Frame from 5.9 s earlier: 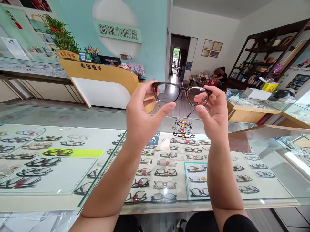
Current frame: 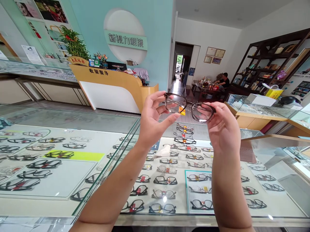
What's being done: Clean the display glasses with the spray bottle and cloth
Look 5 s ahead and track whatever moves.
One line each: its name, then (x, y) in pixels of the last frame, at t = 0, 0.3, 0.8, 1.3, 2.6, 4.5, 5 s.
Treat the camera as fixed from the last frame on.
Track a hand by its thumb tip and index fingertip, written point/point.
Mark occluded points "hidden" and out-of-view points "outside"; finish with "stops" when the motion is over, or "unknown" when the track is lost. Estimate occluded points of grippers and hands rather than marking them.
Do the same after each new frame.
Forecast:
dark-framed glasses: (189, 108) (186, 113) (188, 122) (190, 112) (195, 155) hidden (180, 155)
left hand: (180, 117)/(166, 94) (178, 120)/(170, 94) (182, 129)/(180, 97) (179, 115)/(174, 109) (187, 153)/(186, 156) unknown
right hand: (215, 108)/(211, 107) (204, 112)/(198, 111) (191, 122)/(191, 124) (193, 115)/(193, 115) (212, 110)/(224, 135) (171, 148)/(178, 157) (188, 146)/(187, 146)

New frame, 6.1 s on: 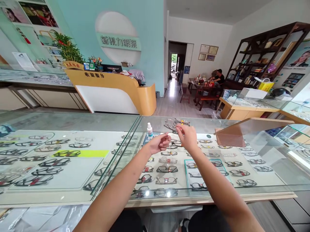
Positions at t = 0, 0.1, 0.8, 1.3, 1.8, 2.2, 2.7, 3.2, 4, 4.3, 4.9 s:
thin metal-framed glasses: (173, 127) (168, 132) (167, 134) (172, 135) (174, 134) (176, 131) (169, 135) (171, 136) (172, 132) (170, 131) (181, 124)
left hand: (170, 132)/(168, 140) (170, 133)/(168, 140) (169, 131)/(165, 137) (173, 132)/(168, 139) (171, 132)/(168, 137) (169, 132)/(168, 136) (165, 127)/(170, 133) (170, 133)/(171, 134) (168, 131)/(169, 135) (167, 128)/(167, 131) (145, 122)/(144, 124)
right hand: (177, 128)/(175, 127) (174, 132)/(172, 131) (173, 133)/(171, 138) (173, 133)/(172, 136) (177, 131)/(176, 133) (185, 125)/(184, 127) (174, 138)/(172, 139) (176, 138)/(175, 140) (177, 137)/(176, 138) (174, 141)/(175, 142) (180, 133)/(179, 134)

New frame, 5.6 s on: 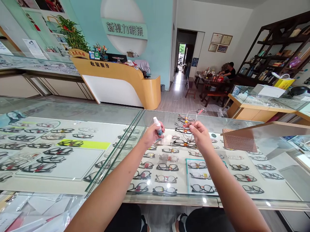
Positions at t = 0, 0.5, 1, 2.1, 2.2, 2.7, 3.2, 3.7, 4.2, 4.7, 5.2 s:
thin metal-framed glasses: (192, 125) (186, 127) (183, 134) (181, 134) (181, 134) (182, 135) (183, 134) (186, 132) (184, 134) (181, 134) (181, 134)
small white spray bottle: (158, 127) (156, 129) (160, 131) (169, 139) (169, 139) (152, 123) (149, 125) stops
beige cleaning cloth: (166, 140) (166, 140) (166, 140) (166, 140) (166, 140) (166, 140) (166, 140) (166, 139) (165, 128) (170, 131) (169, 131)
left hand: (162, 126)/(161, 127) (149, 116)/(158, 136) (158, 120)/(164, 136) (177, 138)/(169, 147) (178, 139)/(169, 147) (156, 125)/(155, 124) (153, 126)/(150, 122) (163, 147)/(169, 140) (162, 125)/(162, 127) (168, 129)/(170, 130) (168, 127)/(168, 130)
right hand: (190, 125)/(193, 128) (186, 129)/(188, 131) (180, 133)/(182, 136) (182, 130)/(184, 133) (182, 130)/(183, 134) (184, 129)/(185, 132) (186, 127)/(185, 132) (188, 126)/(187, 130) (186, 126)/(186, 131) (183, 129)/(185, 133) (182, 130)/(184, 134)

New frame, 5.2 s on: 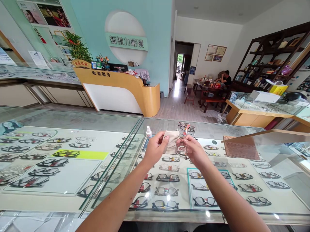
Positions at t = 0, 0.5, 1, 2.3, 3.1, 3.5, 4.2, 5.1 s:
thin metal-framed glasses: (182, 143) (180, 144) (179, 144) (177, 148) stops
beige cleaning cloth: (170, 140) (174, 133) (176, 135) (172, 138) (172, 138) (171, 138) (173, 141) (173, 143)
left hand: (169, 136)/(169, 138) (171, 137)/(167, 138) (169, 136)/(170, 142) (175, 138)/(176, 142) (178, 141)/(175, 138) (176, 140)/(176, 139) (174, 136)/(175, 140) (173, 132)/(176, 139)
right hand: (184, 139)/(185, 143) (181, 141)/(182, 144) (178, 143)/(179, 147) (175, 147)/(177, 150) (174, 146)/(175, 151) (175, 146)/(177, 150) stops

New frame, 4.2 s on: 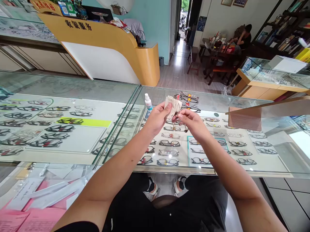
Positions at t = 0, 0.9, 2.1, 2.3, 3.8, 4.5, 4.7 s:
left hand: (174, 104)/(175, 110) (173, 100)/(176, 109) (173, 104)/(175, 110) (176, 107)/(177, 108) (175, 105)/(174, 110) (181, 111)/(175, 112) (180, 110)/(175, 110)

